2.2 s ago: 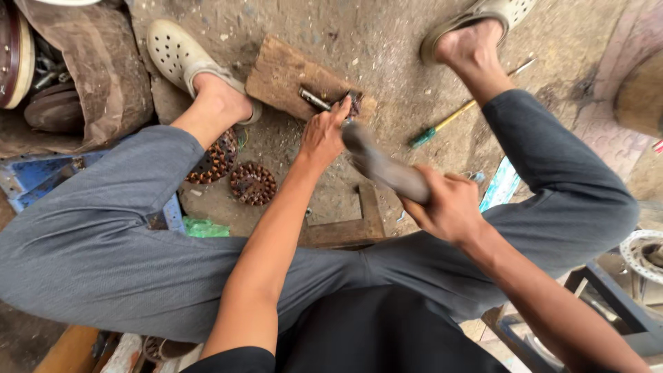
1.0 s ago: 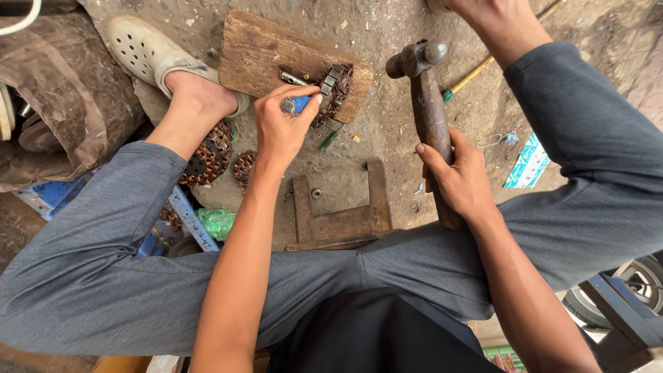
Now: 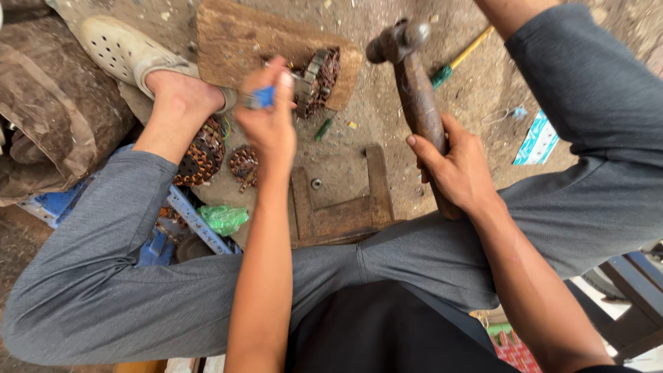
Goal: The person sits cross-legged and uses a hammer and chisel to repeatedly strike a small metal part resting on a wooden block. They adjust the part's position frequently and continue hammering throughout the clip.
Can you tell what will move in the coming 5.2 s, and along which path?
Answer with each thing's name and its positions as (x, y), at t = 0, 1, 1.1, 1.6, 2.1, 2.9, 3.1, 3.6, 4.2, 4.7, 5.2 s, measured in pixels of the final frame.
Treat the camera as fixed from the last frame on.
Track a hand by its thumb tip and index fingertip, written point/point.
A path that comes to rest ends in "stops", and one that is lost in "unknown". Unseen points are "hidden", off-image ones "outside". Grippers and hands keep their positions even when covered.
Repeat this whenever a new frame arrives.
ball-peen hammer with wooden handle: (422, 112) (424, 107) (425, 108) (419, 113) (404, 161) (401, 176) (389, 153) (427, 95) (410, 43) (392, 69) (392, 69)
flat chisel with blue handle: (271, 96) (321, 120) (323, 123) (336, 94) (336, 104) (326, 102) (330, 98) (311, 94) (236, 119) (398, 151) (427, 157)
motor stator with shaft and cut copper windings: (316, 82) (316, 82) (316, 82) (324, 68) (324, 70) (325, 69) (325, 67) (323, 66) (317, 80) stops
left hand: (286, 77)/(280, 61) (326, 109)/(319, 111) (325, 109)/(319, 113) (329, 85)/(319, 60) (336, 81)/(319, 56) (322, 85)/(308, 53) (332, 78)/(312, 50) (308, 70)/(304, 44) (230, 98)/(242, 88) (406, 188)/(412, 160) (316, 102)/(300, 85)
right hand: (411, 139)/(420, 128) (416, 138)/(424, 137) (414, 137)/(422, 133) (418, 153)/(430, 135) (410, 179)/(420, 141) (414, 190)/(424, 147) (407, 184)/(418, 149) (426, 132)/(446, 107) (405, 73)/(428, 59) (387, 122)/(378, 131) (424, 166)/(417, 147)

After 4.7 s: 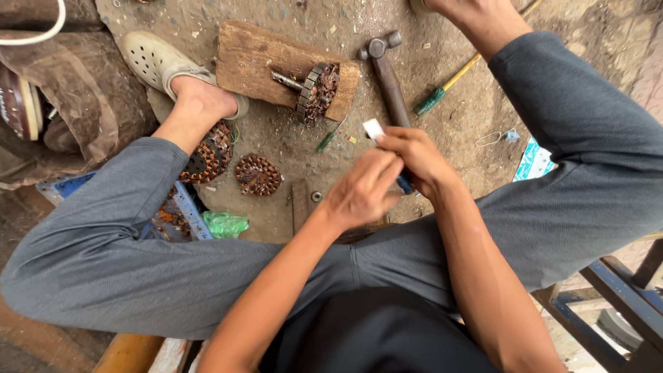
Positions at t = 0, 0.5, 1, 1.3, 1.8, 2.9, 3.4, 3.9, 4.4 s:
flat chisel with blue handle: (388, 155) (415, 161) (407, 148) (411, 145) (416, 145) (397, 129) (389, 134) (337, 107) (338, 98)
motor stator with shaft and cut copper windings: (318, 92) (322, 94) (320, 90) (318, 93) (319, 90) (324, 84) (325, 80) stops
left hand: (395, 190)/(399, 160) (319, 117)/(306, 103) (309, 107)/(302, 104) (316, 114)/(306, 98) (308, 104)/(303, 100) (321, 90)/(306, 75) (323, 89)/(304, 73) (321, 104)/(305, 72) (323, 98)/(312, 70)
right hand: (379, 130)/(371, 139) (412, 169)/(407, 153) (407, 157)/(401, 143) (411, 154)/(404, 140) (416, 154)/(410, 143) (404, 143)/(406, 127) (391, 140)/(389, 123) (339, 110)/(332, 97) (344, 94)/(332, 84)

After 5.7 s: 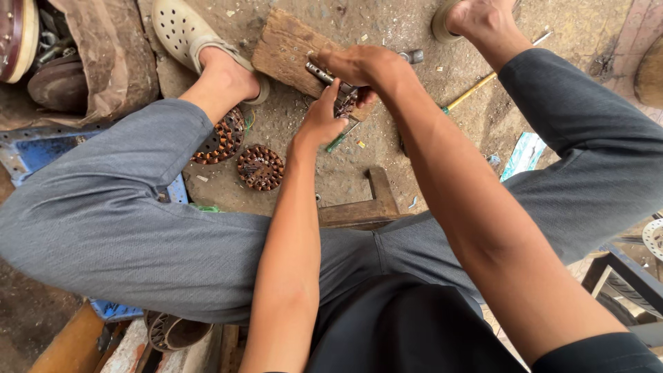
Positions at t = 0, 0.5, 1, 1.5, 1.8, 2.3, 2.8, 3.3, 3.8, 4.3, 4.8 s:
ball-peen hammer with wooden handle: (406, 104) (406, 104) (406, 104) (413, 84) (429, 68) (373, 115) (410, 107) (403, 120) (433, 131) (473, 140) (488, 131)
flat chisel with blue handle: hidden hidden (332, 102) (328, 120) (338, 106) (351, 104) (363, 102) (361, 93) (358, 84) (317, 46) (324, 66)
motor stator with shaft and cut copper windings: (346, 97) (351, 90) (357, 82) (357, 82) (358, 80) (361, 76) (353, 77) (362, 77) (362, 78) (358, 85) (358, 85)
left hand: (347, 120)/(339, 69) (357, 84)/(352, 83) (350, 95)/(350, 74) (344, 110)/(340, 89) (350, 96)/(346, 80) (365, 100)/(359, 81) (361, 101)/(356, 72) (370, 101)/(364, 76) (366, 89)/(359, 89) (324, 55)/(331, 57) (343, 73)/(340, 66)
right hand: (319, 49)/(344, 88) (287, 64)/(326, 86) (404, 107)/(418, 121) (402, 102)/(421, 105) (414, 82)/(426, 91) (410, 158)/(423, 120) (432, 162)/(439, 122) (434, 165)/(449, 138) (460, 174)/(469, 141) (465, 165)/(469, 172) (470, 152)/(469, 161)

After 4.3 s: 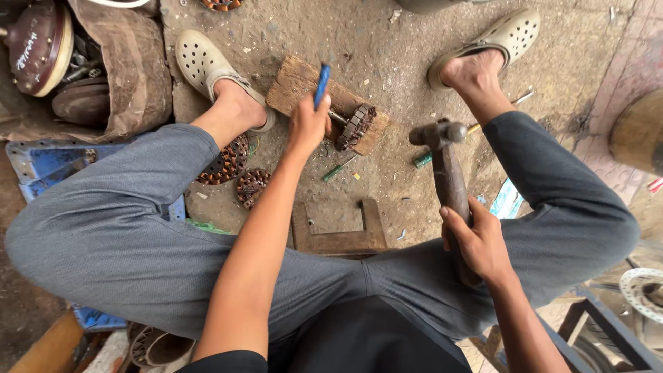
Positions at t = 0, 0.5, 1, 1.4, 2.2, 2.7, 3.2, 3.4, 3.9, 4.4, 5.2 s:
ball-peen hammer with wooden handle: (451, 192) (464, 186) (459, 184) (444, 184) (383, 176) (391, 172) (421, 163) (399, 161) (398, 179) (394, 189) (490, 165)
flat chisel with blue handle: (321, 89) (325, 108) (334, 124) (349, 132) (355, 131) (360, 130) (363, 137) hidden hidden hidden (357, 135)
motor stator with shaft and cut copper windings: (355, 126) (355, 126) (355, 126) (360, 120) (362, 119) (365, 117) (361, 120) (368, 120) stops
left hand: (326, 98)/(333, 99) (342, 116)/(340, 109) (346, 124)/(343, 123) (357, 126)/(351, 132) (365, 131)/(365, 113) (360, 131)/(368, 103) (366, 133)/(371, 112) (363, 137)/(377, 117) (372, 136)/(376, 117) (369, 145)/(377, 117) (362, 151)/(358, 112)
right hand: (445, 210)/(449, 217) (450, 199)/(449, 206) (446, 199)/(445, 205) (433, 206)/(437, 206) (402, 194)/(416, 164) (415, 201)/(429, 176) (424, 201)/(434, 172) (423, 193)/(437, 171) (416, 207)/(428, 184) (413, 206)/(422, 177) (472, 187)/(474, 192)

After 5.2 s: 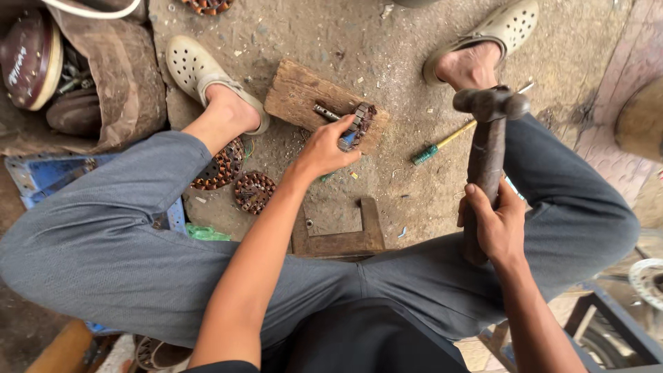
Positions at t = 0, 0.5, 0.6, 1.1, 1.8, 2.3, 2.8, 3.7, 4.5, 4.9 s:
ball-peen hammer with wooden handle: (486, 166) (492, 171) (490, 169) (483, 168) (482, 159) (477, 161) (472, 163) (418, 175) (400, 171) (427, 163)
flat chisel with blue handle: (351, 135) (334, 132) (330, 135) (319, 112) (347, 134) (350, 127) (352, 121) hidden (369, 133) (360, 137)
left hand: (357, 151)/(352, 110) (348, 132)/(322, 144) (340, 134)/(319, 133) (320, 110)/(305, 106) (344, 135)/(337, 133) (351, 128)/(352, 134) (362, 111)/(358, 114) (365, 135)/(357, 110) (365, 130)/(363, 111) (363, 130)/(358, 110)
right hand: (470, 186)/(472, 192) (479, 184)/(473, 191) (479, 182)/(472, 189) (476, 176)/(464, 183) (474, 170)/(465, 179) (471, 171)/(462, 180) (462, 174)/(456, 183) (426, 206)/(443, 184) (415, 203)/(427, 178) (417, 194)/(436, 177)

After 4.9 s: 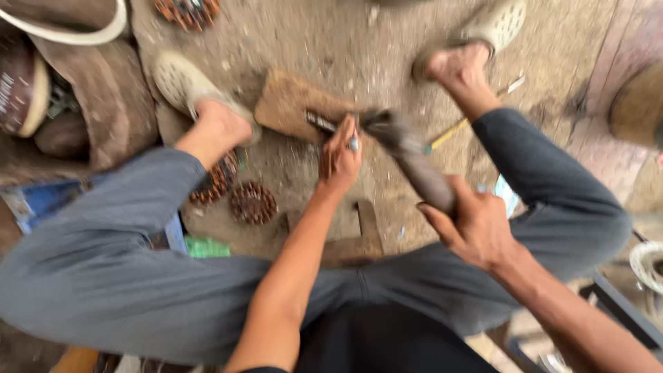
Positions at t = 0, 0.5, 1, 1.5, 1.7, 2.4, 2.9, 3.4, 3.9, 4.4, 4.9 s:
ball-peen hammer with wooden handle: (420, 171) (468, 169) (479, 205) (482, 200) (476, 194) (475, 195) (472, 194) (444, 190) (387, 183) (387, 202) (391, 190)
flat chisel with blue handle: (353, 142) (344, 133) (328, 138) (311, 122) (288, 107) (338, 147) (338, 147) (339, 146) (346, 146) (353, 146) hidden
left hand: (356, 135)/(350, 115) (349, 130)/(345, 114) (334, 130)/(315, 137) (311, 111)/(295, 113) (288, 109)/(283, 103) (329, 151)/(321, 154) (330, 153)/(327, 158) (344, 144)/(343, 140) (344, 140)/(352, 123) (342, 148)/(360, 128) (346, 150)/(363, 122)
right hand: (412, 202)/(430, 183) (458, 197)/(461, 201) (471, 220)/(463, 224) (475, 209)/(463, 216) (469, 204)/(459, 211) (469, 202)/(458, 209) (466, 201)/(457, 209) (433, 205)/(435, 212) (396, 217)/(407, 189) (401, 230)/(412, 200) (404, 223)/(417, 198)

